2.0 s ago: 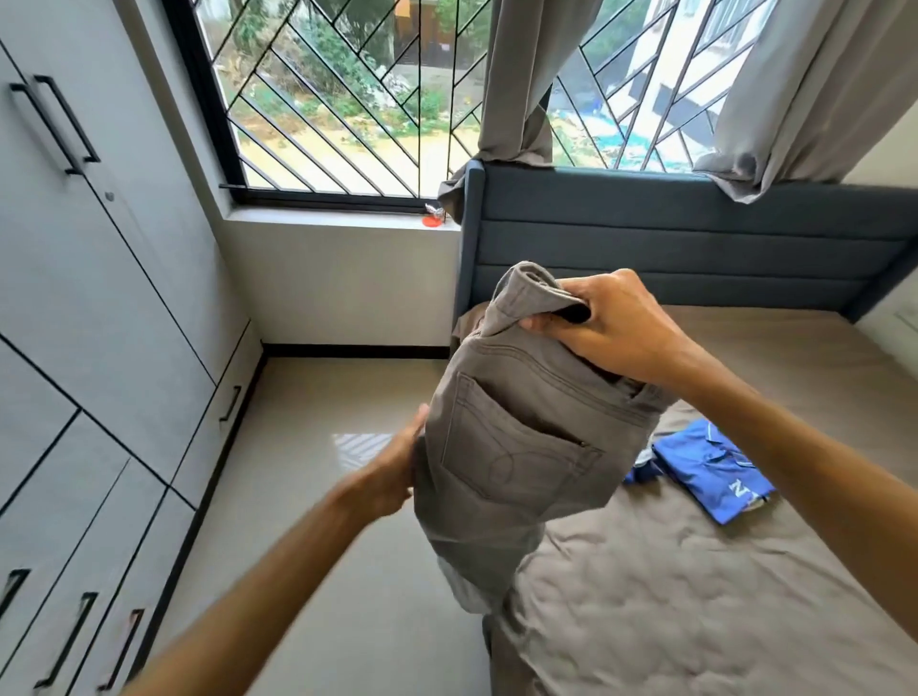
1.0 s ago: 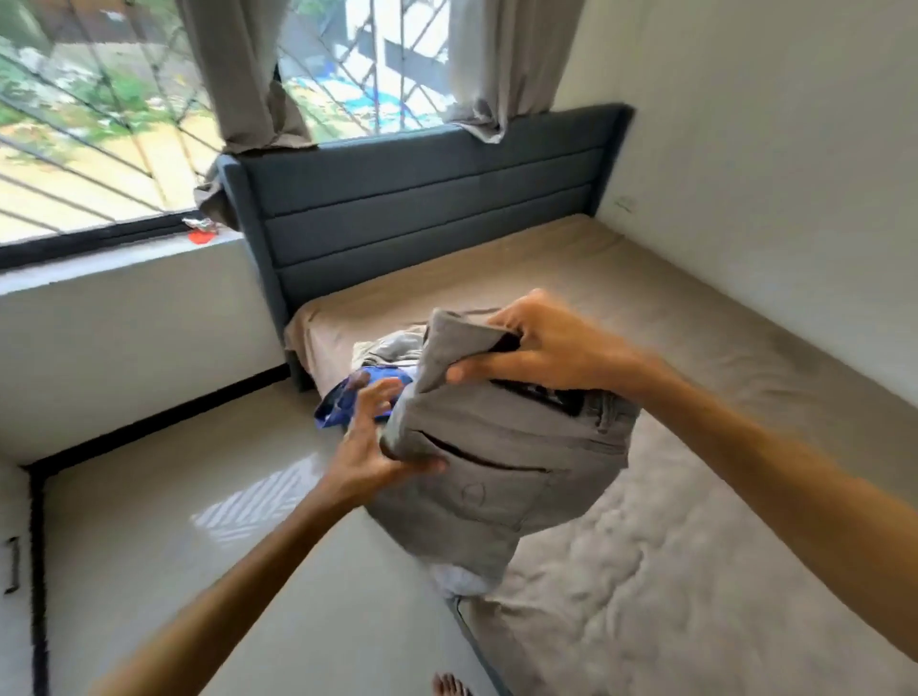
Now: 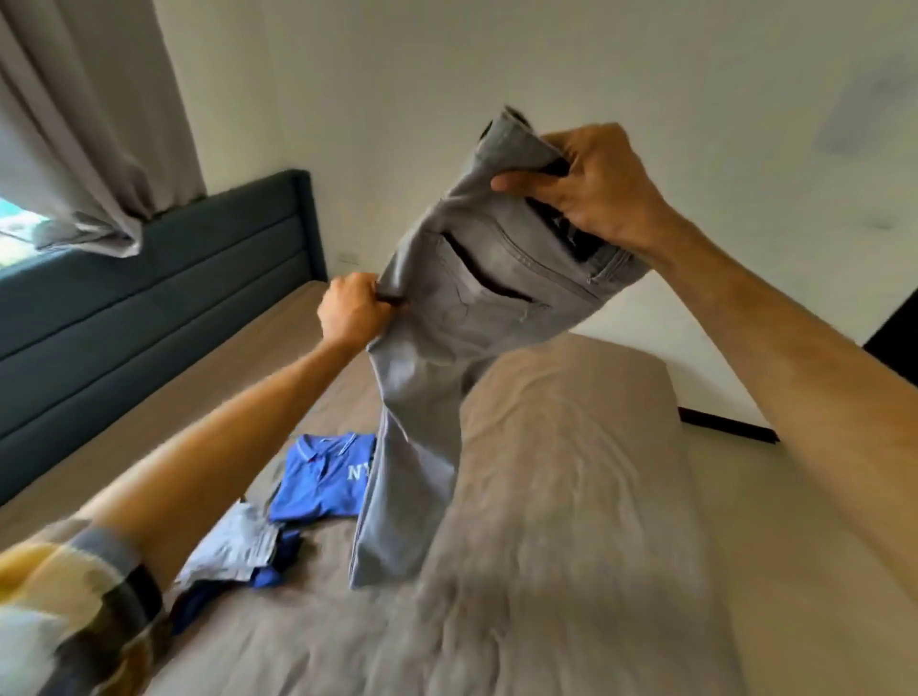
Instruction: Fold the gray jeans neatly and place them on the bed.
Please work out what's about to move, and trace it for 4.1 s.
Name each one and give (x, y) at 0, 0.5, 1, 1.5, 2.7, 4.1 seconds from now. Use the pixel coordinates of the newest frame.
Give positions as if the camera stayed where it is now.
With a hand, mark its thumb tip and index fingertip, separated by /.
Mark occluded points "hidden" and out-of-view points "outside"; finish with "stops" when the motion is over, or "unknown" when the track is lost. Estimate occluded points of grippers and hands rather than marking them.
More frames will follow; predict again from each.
gray jeans: (452, 323) (471, 514) outside outside outside (457, 608)
left hand: (412, 300)/(386, 307) (386, 525)/(412, 503) outside outside outside (419, 612)/(416, 616)
right hand: (494, 171)/(504, 161) (555, 659)/(515, 626) outside outside outside (500, 630)/(495, 626)

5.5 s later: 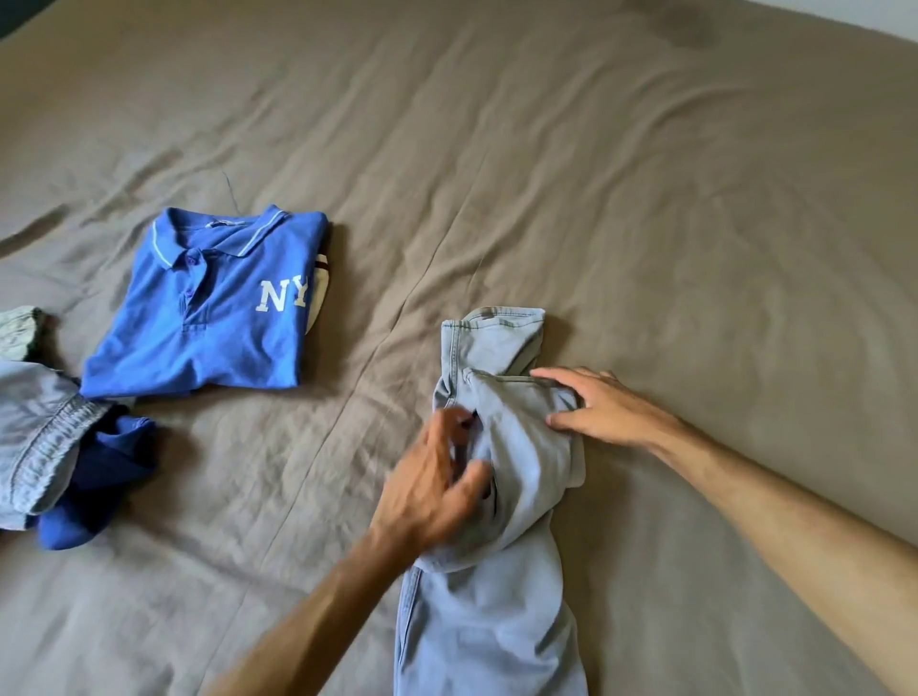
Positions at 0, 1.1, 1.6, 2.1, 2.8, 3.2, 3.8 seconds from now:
gray jeans: (495, 531) (490, 550) (498, 693) outside (477, 613) (473, 524) (472, 488)
left hand: (484, 455)/(473, 416) (494, 344)/(506, 341) (464, 409)/(447, 385) outside (378, 549)/(375, 558) (409, 431)/(405, 433) (443, 351)/(437, 331)
right hand: (547, 423)/(533, 375) (553, 401)/(561, 398) (691, 496)/(706, 493) outside (521, 537)/(527, 539) (526, 387)/(539, 373) (525, 350)/(526, 333)

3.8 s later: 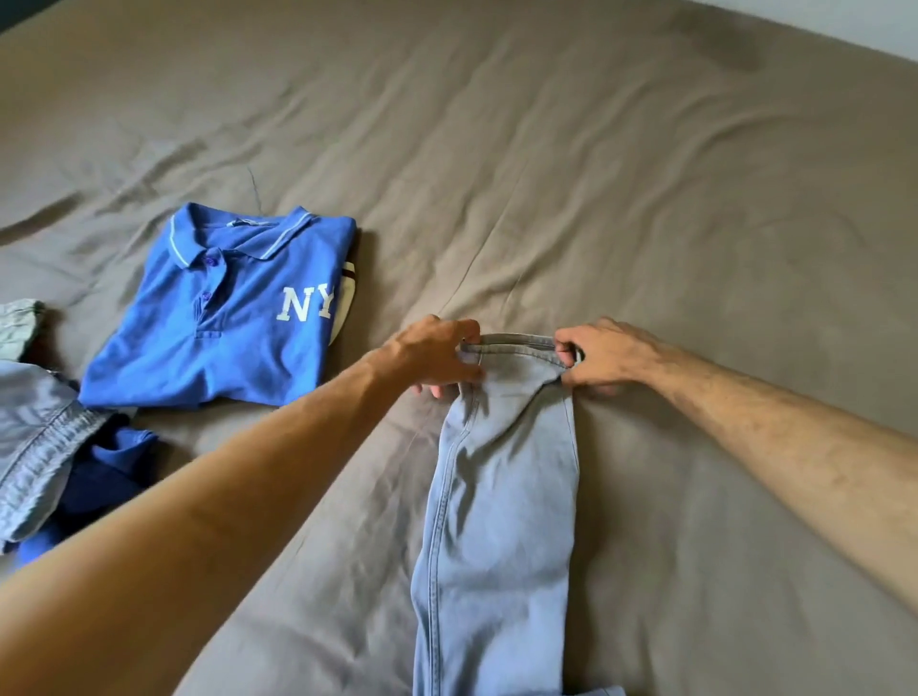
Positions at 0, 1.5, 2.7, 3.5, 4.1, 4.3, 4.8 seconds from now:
gray jeans: (505, 531) (502, 654) outside outside outside outside outside
left hand: (479, 376)/(474, 353) (462, 611)/(424, 620) (422, 657)/(416, 665) (421, 662)/(415, 668) (397, 663)/(386, 678) outside outside
right hand: (569, 380)/(570, 362) (566, 574)/(559, 559) (553, 670)/(556, 663) (528, 672)/(532, 683) (560, 638)/(562, 650) (536, 691)/(564, 691) (653, 673)/(651, 679)

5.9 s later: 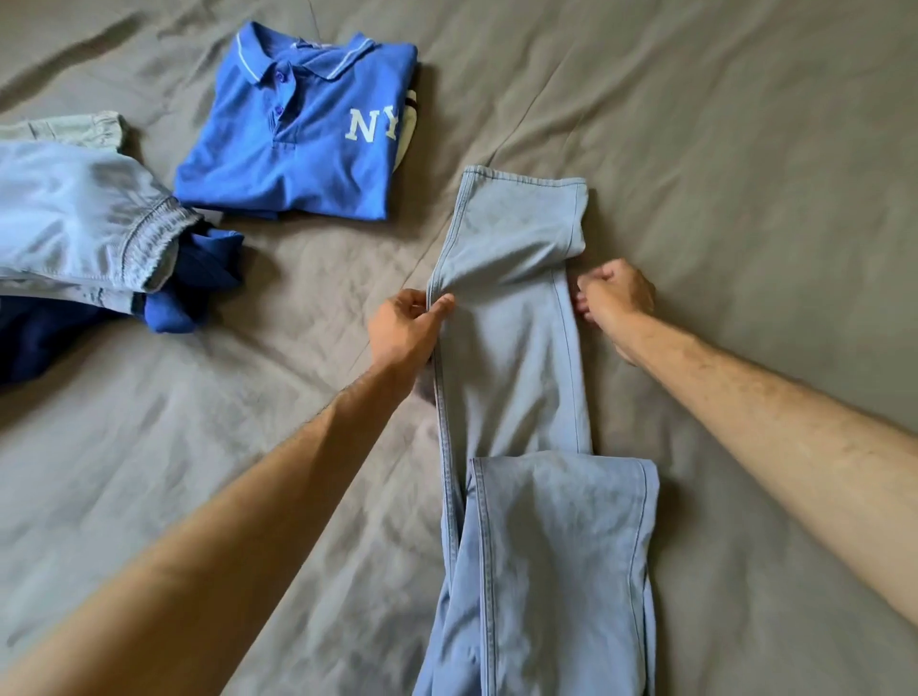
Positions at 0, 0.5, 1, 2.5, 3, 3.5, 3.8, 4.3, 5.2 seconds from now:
gray jeans: (528, 459) (529, 519) (536, 566) (521, 460) (520, 381) (513, 351) (508, 328) (500, 312) (493, 325)
left hand: (450, 299)/(440, 308) (448, 622)/(436, 626) (415, 661)/(419, 670) (472, 529)/(510, 524) (470, 341)/(467, 343) (472, 310)/(470, 319) (464, 278)/(465, 299) (458, 284)/(451, 305) (449, 302)/(439, 310)
right hand: (580, 273)/(584, 280) (654, 581)/(638, 580) (658, 594)/(636, 610) (604, 513)/(641, 547) (596, 331)/(581, 337) (577, 198)/(572, 220) (533, 194)/(544, 193) (505, 98)/(525, 81) (558, 290)/(497, 231)

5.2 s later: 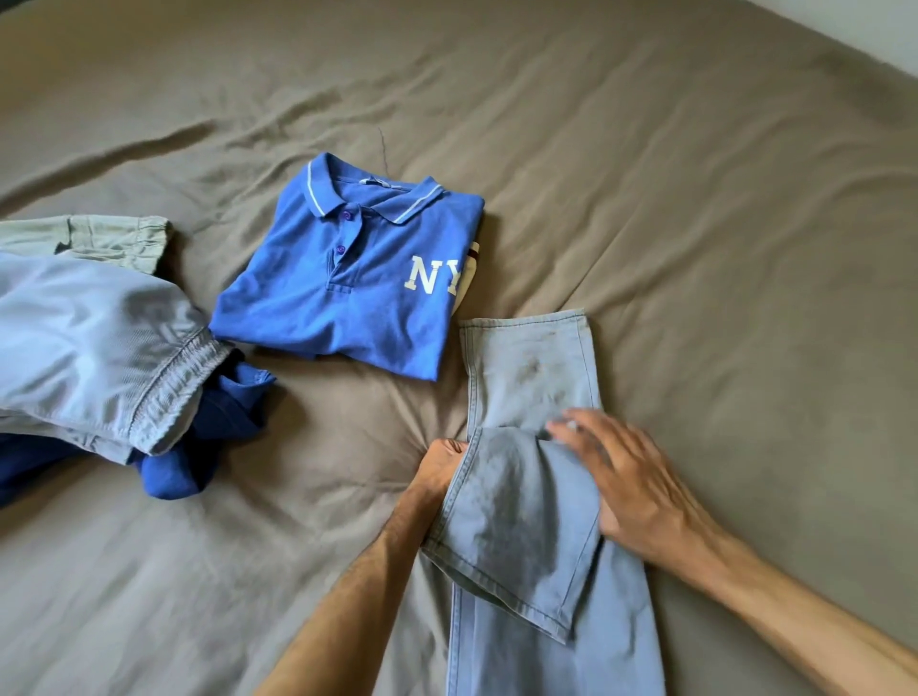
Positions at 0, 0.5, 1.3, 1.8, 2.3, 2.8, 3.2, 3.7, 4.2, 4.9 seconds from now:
gray jeans: (538, 517) (545, 538) (549, 638) outside outside outside outside hidden outside (554, 665)
left hand: (482, 462)/(477, 487) (481, 467)/(489, 488) (515, 442)/(493, 483) outside outside outside unknown
right hand: (616, 491)/(556, 416) (594, 456)/(571, 443) (574, 514)/(620, 492) outside outside outside outside unknown

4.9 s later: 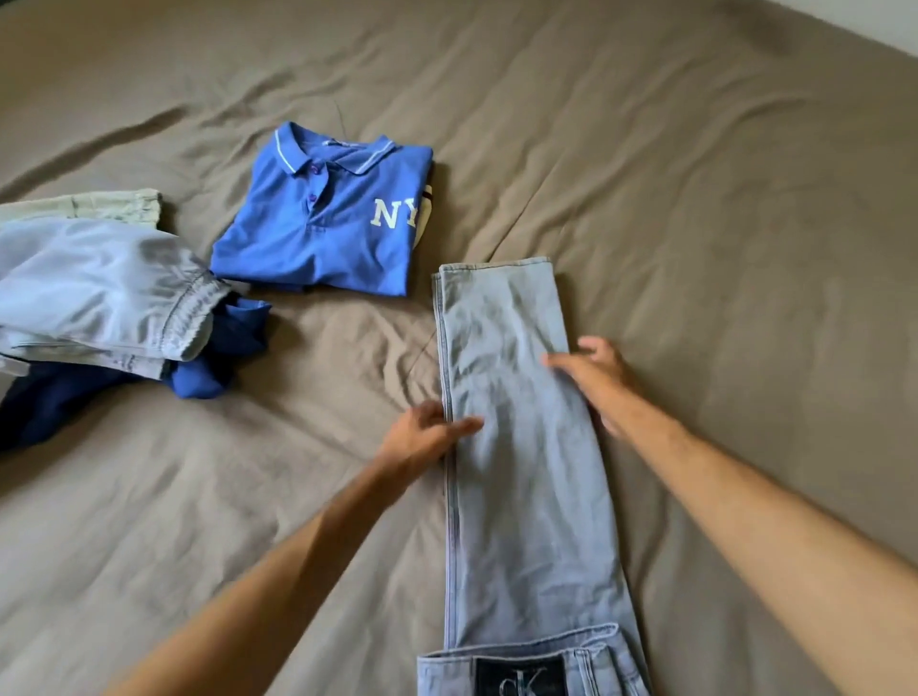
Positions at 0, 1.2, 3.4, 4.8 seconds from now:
gray jeans: (524, 495) (558, 635) outside (592, 425)
left hand: (483, 422)/(461, 425) outside/(505, 617) outside/(647, 679) (466, 461)/(420, 400)
right hand: (539, 359)/(570, 345) (528, 314)/(546, 300) outside (690, 513)/(706, 496)

